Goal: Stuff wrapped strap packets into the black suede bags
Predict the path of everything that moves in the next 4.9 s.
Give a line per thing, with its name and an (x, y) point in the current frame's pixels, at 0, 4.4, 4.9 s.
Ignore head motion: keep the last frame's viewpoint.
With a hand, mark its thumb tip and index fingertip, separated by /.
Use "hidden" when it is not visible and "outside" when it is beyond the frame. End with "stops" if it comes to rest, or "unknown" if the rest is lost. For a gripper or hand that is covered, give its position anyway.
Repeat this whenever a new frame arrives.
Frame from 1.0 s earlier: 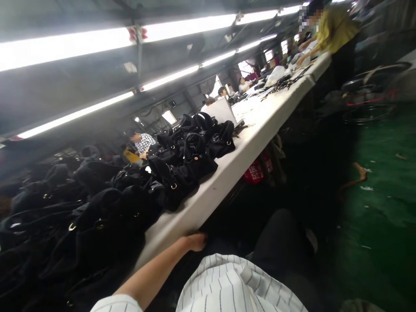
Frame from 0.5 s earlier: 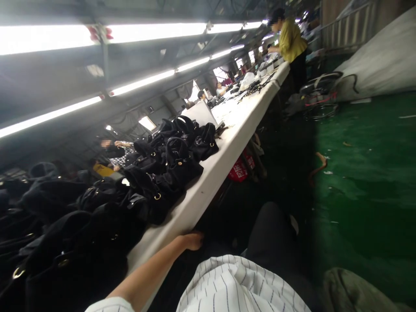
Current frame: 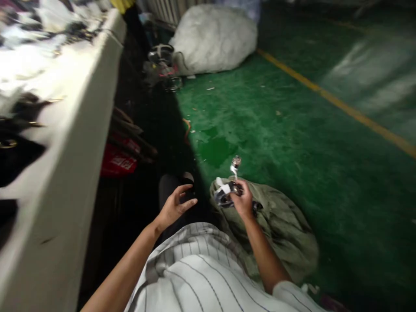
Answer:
plastic-wrapped coiled strap packet with white tag: (228, 192) (118, 186) (107, 217)
plastic-wrapped coiled strap packet: hidden (131, 194) (99, 216)
left hand: (196, 198)/(193, 186) (117, 188)/(119, 183) (109, 221)/(106, 212)
right hand: (223, 184)/(226, 180) (123, 189)/(134, 191) unknown

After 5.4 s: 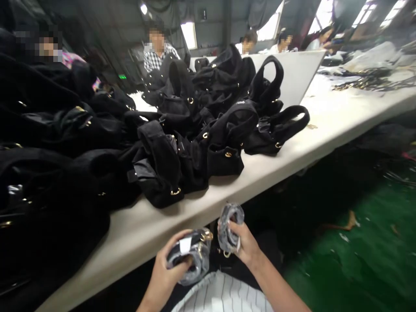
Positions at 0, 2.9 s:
plastic-wrapped coiled strap packet with white tag: (188, 256) (130, 198)
plastic-wrapped coiled strap packet: (230, 228) (162, 193)
black suede bag with gold rings: (162, 169) (164, 202)
left hand: (191, 256)/(190, 233) (124, 225)/(139, 223)
right hand: (227, 221)/(223, 220) (143, 174)/(135, 167)

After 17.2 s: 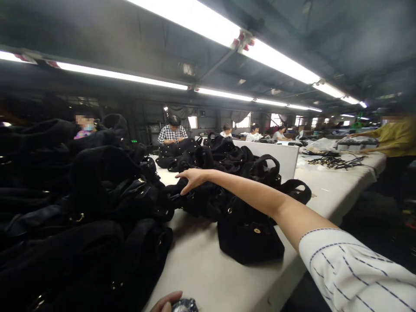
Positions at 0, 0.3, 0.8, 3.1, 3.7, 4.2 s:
plastic-wrapped coiled strap packet with white tag: hidden hidden outside (269, 219) (238, 234) (227, 268)
black suede bag with gold rings: (195, 198) (193, 195) (204, 265) (206, 275) (225, 273) (225, 273)
right hand: (182, 192)/(177, 179) (191, 178)/(184, 179) (211, 222)/(202, 226) (265, 221)/(264, 221) (232, 232)/(225, 242) (238, 272)/outside

